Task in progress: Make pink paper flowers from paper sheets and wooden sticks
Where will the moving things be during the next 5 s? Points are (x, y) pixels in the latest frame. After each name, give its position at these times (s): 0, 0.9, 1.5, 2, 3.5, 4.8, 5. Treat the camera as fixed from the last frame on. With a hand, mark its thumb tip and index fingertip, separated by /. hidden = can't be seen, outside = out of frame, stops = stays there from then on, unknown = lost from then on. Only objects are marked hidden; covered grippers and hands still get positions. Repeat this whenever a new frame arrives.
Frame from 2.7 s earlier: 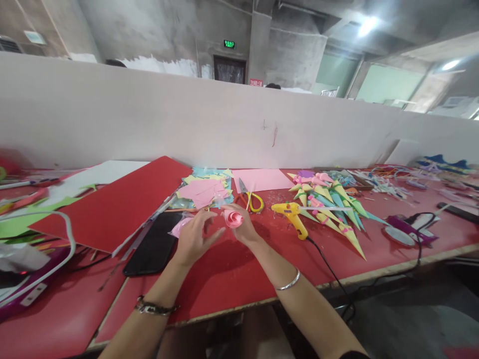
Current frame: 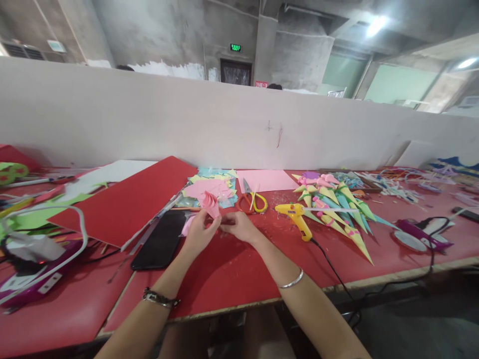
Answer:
pink paper flower: (211, 205) (210, 205) (217, 210) (222, 225) (227, 222) (229, 221) (230, 219)
left hand: (220, 217)/(218, 216) (216, 218)/(217, 212) (222, 217)/(222, 215) (226, 223)/(230, 220) (222, 224)/(236, 217) stops
right hand: (216, 226)/(216, 230) (215, 226)/(210, 233) (222, 226)/(215, 232) (220, 231)/(211, 209) (217, 234)/(216, 208) (220, 228)/(221, 209) (220, 227)/(222, 211)

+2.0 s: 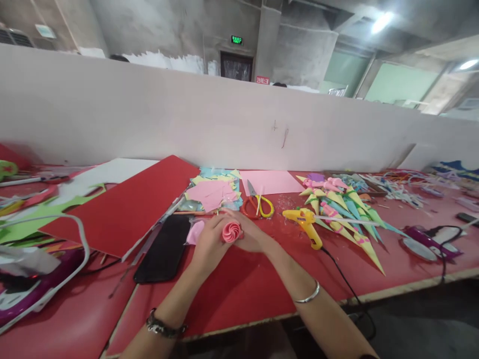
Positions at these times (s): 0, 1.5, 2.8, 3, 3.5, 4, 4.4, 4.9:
pink paper flower: (232, 232) (237, 229) (239, 228) (240, 225) (242, 226) (242, 219) (247, 213) (248, 213)
left hand: (237, 230)/(241, 227) (231, 230)/(245, 223) (228, 230)/(242, 223) (229, 229)/(242, 221) (229, 229)/(246, 219) (239, 230)/(244, 233) (247, 236)/(248, 246) (246, 241)/(243, 252)
right hand: (229, 238)/(220, 215) (229, 243)/(228, 216) (232, 237)/(232, 216) (232, 236)/(232, 218) (233, 237)/(234, 220) (234, 229)/(239, 221) (239, 221)/(241, 217) (243, 215)/(240, 218)

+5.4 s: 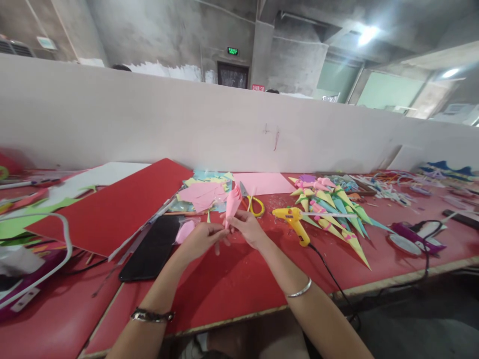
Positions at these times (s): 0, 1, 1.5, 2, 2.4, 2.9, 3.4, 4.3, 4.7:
pink paper flower: (233, 203) (227, 202) (220, 200) (221, 200) (223, 200) (221, 198) (226, 202) (238, 207) (233, 212)
small plastic bag of pink clay: (185, 232) (185, 232) (185, 232) (185, 232) (185, 232) (185, 232) (185, 232) (185, 232) (195, 228)
left hand: (231, 232)/(229, 244) (227, 229)/(228, 239) (228, 227)/(223, 238) (227, 226)/(223, 238) (227, 226)/(223, 238) (228, 226)/(226, 237) (228, 228)/(225, 242) (197, 221)/(184, 214) unknown
right hand: (227, 217)/(225, 222) (221, 223)/(218, 228) (222, 224)/(221, 226) (223, 223)/(221, 225) (223, 222)/(223, 224) (224, 220)/(225, 221) (224, 220)/(225, 224) (230, 211)/(230, 219) (229, 220)/(233, 231)

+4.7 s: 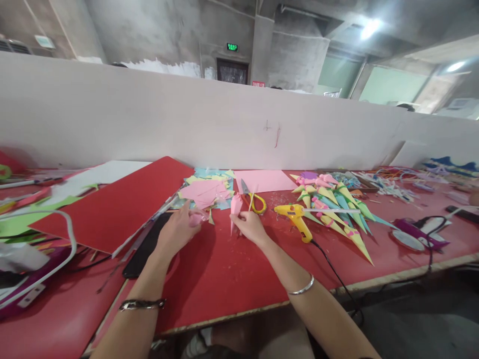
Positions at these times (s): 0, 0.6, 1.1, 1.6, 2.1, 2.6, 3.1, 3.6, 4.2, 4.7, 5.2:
pink paper flower: (235, 209) (238, 221) stops
small plastic bag of pink clay: (198, 224) (213, 217) (218, 221) (218, 223) (221, 222) (222, 222) (220, 219) (222, 223) (211, 217) (204, 218) (204, 219)
small pink clay piece: hidden hidden hidden hidden hidden hidden hidden hidden (234, 198) (231, 205) (238, 209)
right hand: (231, 217)/(235, 228) (228, 216)/(224, 215) (225, 219)/(220, 218) (219, 224)/(217, 218) (218, 225)/(219, 221) (221, 224)/(220, 225) (225, 216)/(221, 217) (224, 224)/(222, 227) (239, 204)/(232, 198) (235, 205)/(230, 204) (239, 201)/(229, 209)

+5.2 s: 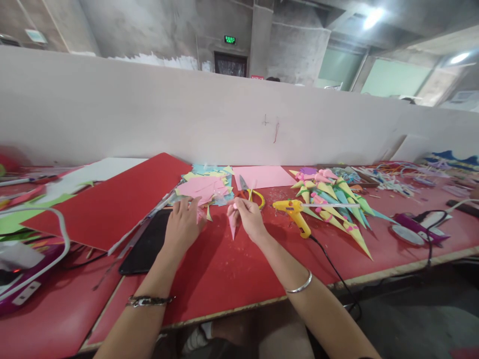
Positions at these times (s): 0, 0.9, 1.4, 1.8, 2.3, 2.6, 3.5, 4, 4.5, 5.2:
pink paper flower: (233, 218) (233, 218) (233, 218) (233, 218) (233, 218) (233, 218) (236, 217) (228, 226) (232, 236) (222, 234)
small plastic bag of pink clay: (200, 215) (188, 226) stops
small pink clay piece: (235, 205) hidden hidden (209, 234) hidden hidden (318, 253) (319, 255) (295, 237) (256, 224)
right hand: (235, 197)/(225, 205) (184, 233)/(179, 204) (183, 259)/(183, 215) (203, 244)/(197, 224) (272, 243)/(263, 241) (306, 250)/(299, 244) (316, 253)/(311, 247) (315, 254)/(310, 246) (297, 241)/(290, 237) (255, 220)/(255, 218)

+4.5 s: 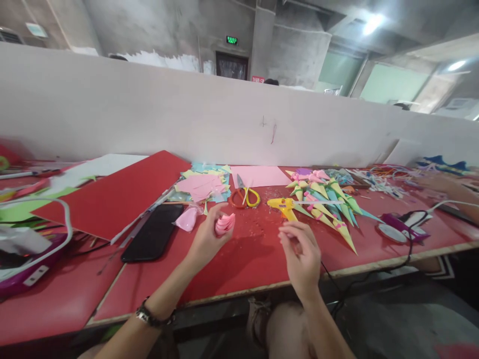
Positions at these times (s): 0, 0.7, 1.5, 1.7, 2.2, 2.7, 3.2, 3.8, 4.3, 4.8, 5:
small pink clay piece: (284, 230) (249, 218) (248, 219) (245, 222) (242, 225) (240, 225) (243, 223) (239, 224) (232, 226) (233, 224) (234, 223)
left hand: (230, 226)/(227, 208) (224, 226)/(222, 207) (226, 227)/(225, 209) (227, 227)/(226, 210) (227, 230)/(229, 211) (226, 230)/(228, 211) (228, 232)/(228, 212) (230, 233)/(229, 213) (231, 236)/(232, 216) (222, 228)/(230, 213) (224, 227)/(229, 212)
right hand: (285, 233)/(279, 230) (248, 215)/(249, 213) (244, 219)/(241, 217) (246, 217)/(240, 221) (242, 222)/(238, 227) (239, 225)/(237, 224) (241, 223)/(242, 223) (240, 228)/(236, 222) (240, 228)/(235, 227) (241, 224)/(239, 227) (241, 224)/(238, 226)

